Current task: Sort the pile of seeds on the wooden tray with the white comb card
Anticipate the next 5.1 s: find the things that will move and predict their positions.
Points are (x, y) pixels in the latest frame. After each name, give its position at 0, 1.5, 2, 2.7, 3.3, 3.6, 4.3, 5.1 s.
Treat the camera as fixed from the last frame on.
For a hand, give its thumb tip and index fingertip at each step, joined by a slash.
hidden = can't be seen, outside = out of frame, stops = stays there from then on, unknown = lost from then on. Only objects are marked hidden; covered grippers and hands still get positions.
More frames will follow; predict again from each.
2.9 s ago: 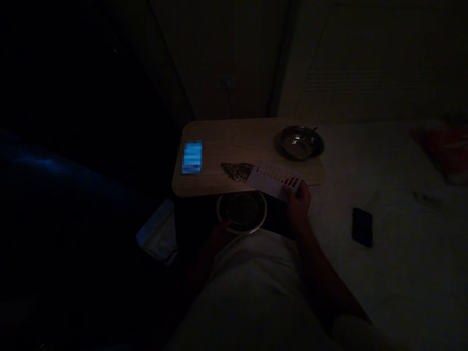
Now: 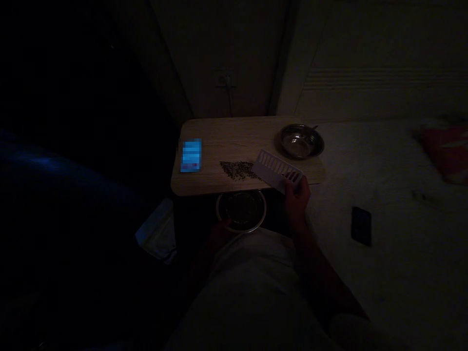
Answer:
white comb card: (277, 173) (274, 180) (274, 182) (277, 181) (274, 181) (275, 181) (271, 181) (276, 174)

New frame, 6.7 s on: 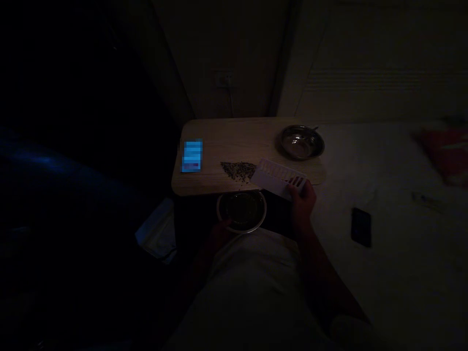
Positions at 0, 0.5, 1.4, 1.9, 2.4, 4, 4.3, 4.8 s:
white comb card: (279, 179) (274, 180) (267, 184) (276, 178) (270, 174) (269, 176) (270, 178) (273, 179)
right hand: (290, 186)/(293, 183) (287, 186)/(289, 183) (280, 189)/(282, 185) (287, 187)/(292, 183) (281, 182)/(284, 179) (280, 182)/(283, 180) (280, 184)/(283, 182) (283, 186)/(286, 184)

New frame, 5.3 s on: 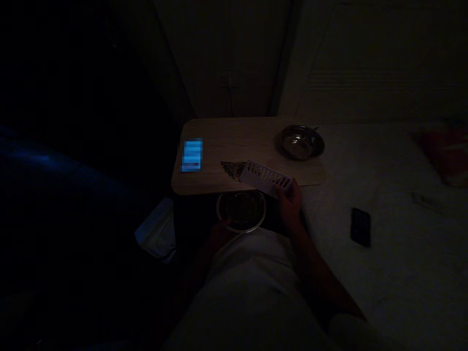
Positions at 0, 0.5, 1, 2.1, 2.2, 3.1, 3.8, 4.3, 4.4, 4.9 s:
white comb card: (266, 179) (263, 179) (262, 179) (257, 182) (257, 183) (277, 181) (268, 185) (285, 180) stops
right hand: (277, 186)/(279, 184) (275, 186)/(277, 184) (274, 185)/(276, 184) (269, 188)/(270, 186) (269, 189)/(271, 186) (287, 186)/(291, 184) (280, 190)/(284, 186) (295, 186)/(301, 183) (298, 186)/(303, 183) (295, 184)/(299, 183)

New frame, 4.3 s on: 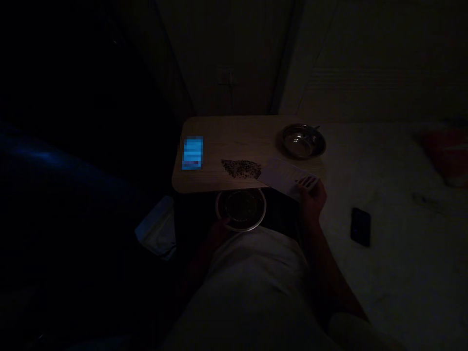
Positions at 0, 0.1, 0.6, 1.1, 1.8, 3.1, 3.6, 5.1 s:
white comb card: (288, 178) (292, 180) (289, 179) (279, 172) (279, 175) (264, 169) (277, 169) (281, 169)
left hand: (231, 221)/(231, 219) (230, 222)/(230, 218) (231, 221)/(229, 220) (231, 219)/(233, 219) (233, 221)/(235, 220) (232, 210)/(238, 208) (235, 220)/(237, 219) (233, 219)/(238, 220)
right hand: (299, 185)/(304, 182) (302, 184)/(307, 182) (299, 183)/(303, 182) (290, 181)/(293, 180) (279, 182)/(284, 183) (264, 176)/(268, 173) (277, 175)/(283, 175) (290, 175)/(295, 175)

